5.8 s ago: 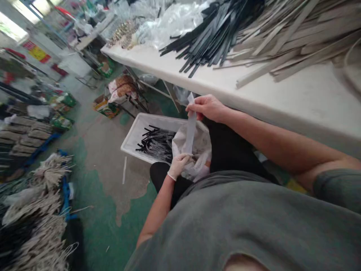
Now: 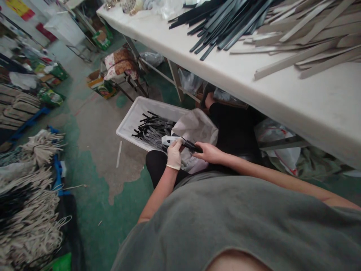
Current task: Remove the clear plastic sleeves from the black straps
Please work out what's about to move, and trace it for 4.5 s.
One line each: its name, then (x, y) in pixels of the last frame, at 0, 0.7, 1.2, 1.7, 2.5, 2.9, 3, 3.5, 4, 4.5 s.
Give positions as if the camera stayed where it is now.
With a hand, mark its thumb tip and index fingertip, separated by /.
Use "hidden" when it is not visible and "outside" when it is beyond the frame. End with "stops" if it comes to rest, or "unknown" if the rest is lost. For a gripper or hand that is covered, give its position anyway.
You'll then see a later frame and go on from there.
bunch of black straps: (192, 147) (196, 140) (195, 144) (199, 137) (198, 142) (198, 142) (198, 142) (205, 138) (190, 130) (188, 135)
clear plastic sleeve: (169, 141) (173, 143) (174, 141) (176, 142) (173, 143) (174, 144) (174, 144) (169, 140) (148, 120) (155, 135)
single black strap: hidden hidden hidden hidden hidden hidden hidden (190, 143) (176, 131) (180, 140)
left hand: (182, 139)/(182, 140) (183, 142)/(181, 145) (186, 142)/(184, 145) (184, 142)/(182, 144) (178, 140)/(178, 143) (180, 141)/(179, 144) (182, 141)/(181, 145) (180, 138)/(181, 142) (167, 129)/(167, 131) (178, 137)/(177, 140)
right hand: (192, 155)/(194, 151) (193, 146)/(197, 150) (193, 152)/(192, 150) (195, 142)/(200, 146) (199, 148)/(202, 150) (200, 148)/(205, 150) (199, 148)/(203, 150) (201, 144)/(204, 146) (188, 139)/(192, 141) (188, 142)/(192, 144)

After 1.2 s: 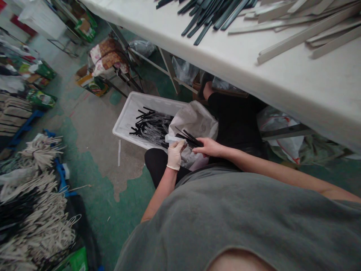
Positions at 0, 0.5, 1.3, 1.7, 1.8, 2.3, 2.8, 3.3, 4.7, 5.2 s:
bunch of black straps: (193, 141) (197, 133) (197, 139) (197, 139) (197, 139) (204, 134) (188, 128) (186, 132) (218, 122) (190, 141)
clear plastic sleeve: (172, 139) (174, 140) (171, 142) (172, 142) (172, 143) (166, 139) (141, 120) (151, 135) (165, 140) (176, 149)
single black strap: hidden hidden hidden hidden hidden (189, 141) (172, 130) (177, 138) (184, 138) (182, 144)
left hand: (184, 140)/(183, 142) (182, 139)/(181, 141) (176, 138)/(176, 141) (178, 139)/(177, 142) (180, 139)/(180, 143) (178, 136)/(178, 140) (163, 128)/(163, 130) (175, 135)/(174, 138) (170, 137)/(169, 140) (187, 143)/(189, 141)
right hand: (192, 150)/(192, 147) (193, 139)/(200, 143) (199, 145)/(202, 148) (199, 145)/(204, 147) (198, 145)/(202, 147) (201, 141)/(204, 143) (186, 137)/(191, 140) (186, 140)/(191, 142) (209, 135)/(205, 130) (193, 143)/(188, 143)

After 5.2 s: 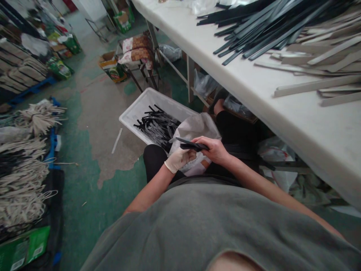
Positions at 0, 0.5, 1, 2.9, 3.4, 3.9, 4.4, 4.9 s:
bunch of black straps: (196, 145) (248, 146) (231, 106) (244, 133) (237, 132) (237, 133) (219, 134) (219, 118)
clear plastic sleeve: (180, 149) (190, 162) (215, 155) hidden hidden hidden hidden hidden
single black strap: (187, 147) (190, 162) (205, 168) hidden hidden hidden hidden hidden
left hand: (192, 147)/(194, 145) (165, 125)/(168, 122) (201, 150)/(206, 149) (199, 154)/(199, 152) (199, 147)/(202, 143) (193, 148)/(191, 150) (198, 142)/(197, 137) (200, 154)/(201, 149)
right hand: (199, 148)/(194, 147) (232, 155)/(225, 158) (218, 118)/(216, 120) (239, 133)/(239, 134) (238, 136)/(235, 134) (239, 135)/(236, 133) (215, 140)/(216, 146) (206, 122)/(210, 126)

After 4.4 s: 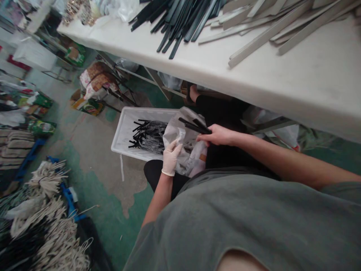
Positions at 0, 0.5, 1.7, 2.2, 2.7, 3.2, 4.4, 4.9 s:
bunch of black straps: (199, 128) (190, 114) (191, 131) (200, 132) (192, 138) (187, 140) (188, 141) (188, 144)
clear plastic sleeve: (180, 137) (184, 138) (156, 144) (137, 148) (168, 152) (168, 151) (171, 152) (169, 154)
left hand: (183, 145)/(181, 139) (188, 157)/(188, 150) (150, 141)/(155, 146) (148, 140)/(153, 138) (167, 145)/(172, 144) (170, 145)/(174, 144) (170, 148)/(173, 145) (169, 145)/(174, 145)
right hand: (196, 136)/(201, 141) (180, 122)/(185, 125) (188, 133)/(192, 139) (191, 143)/(195, 142) (187, 145)/(194, 146) (187, 145)/(195, 145) (190, 145)/(197, 145) (189, 147)/(196, 147)

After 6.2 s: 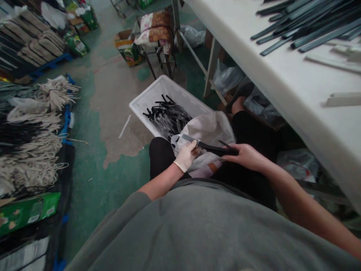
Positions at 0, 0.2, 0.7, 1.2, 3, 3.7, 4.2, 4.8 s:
bunch of black straps: (227, 150) (232, 151) (223, 145) (212, 140) (270, 170) (239, 117) (264, 112) (276, 132)
clear plastic sleeve: (184, 139) (186, 137) (174, 129) (178, 130) (195, 159) (223, 169) (194, 161) hidden
single black strap: (207, 148) (209, 149) (204, 143) (202, 139) (195, 159) (221, 174) (204, 157) hidden
left hand: (197, 140)/(194, 144) (199, 141)/(196, 143) (198, 137)/(195, 140) (204, 139)/(201, 142) (175, 110)/(178, 108) (227, 139)/(228, 140) (185, 126)/(186, 132) (197, 121)/(198, 125)
right hand: (224, 155)/(224, 151) (223, 157)/(228, 164) (212, 147)/(219, 155) (214, 147)/(218, 152) (252, 176)/(246, 179) (229, 128)/(220, 126) (247, 120)/(242, 116) (265, 134)/(263, 132)

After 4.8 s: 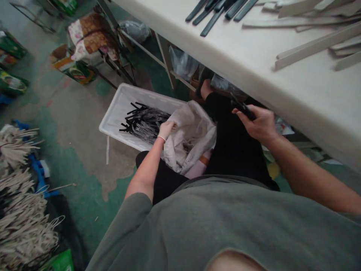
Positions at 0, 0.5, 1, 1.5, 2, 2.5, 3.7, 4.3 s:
bunch of black straps: (244, 109) (243, 118) (237, 117) (196, 137) (215, 112) (197, 130) (198, 138) (191, 138)
clear plastic sleeve: hidden hidden hidden (197, 160) (197, 143) (184, 146) (173, 146) (174, 146)
left hand: (173, 121)/(175, 124) (189, 140)/(188, 138) unknown
right hand: (236, 114)/(234, 112) (239, 120)/(237, 120) (236, 121)/(234, 121) (189, 151)/(194, 157) (200, 123)/(198, 127) (193, 126)/(192, 138) (199, 144)/(206, 144) (194, 143)/(197, 143)

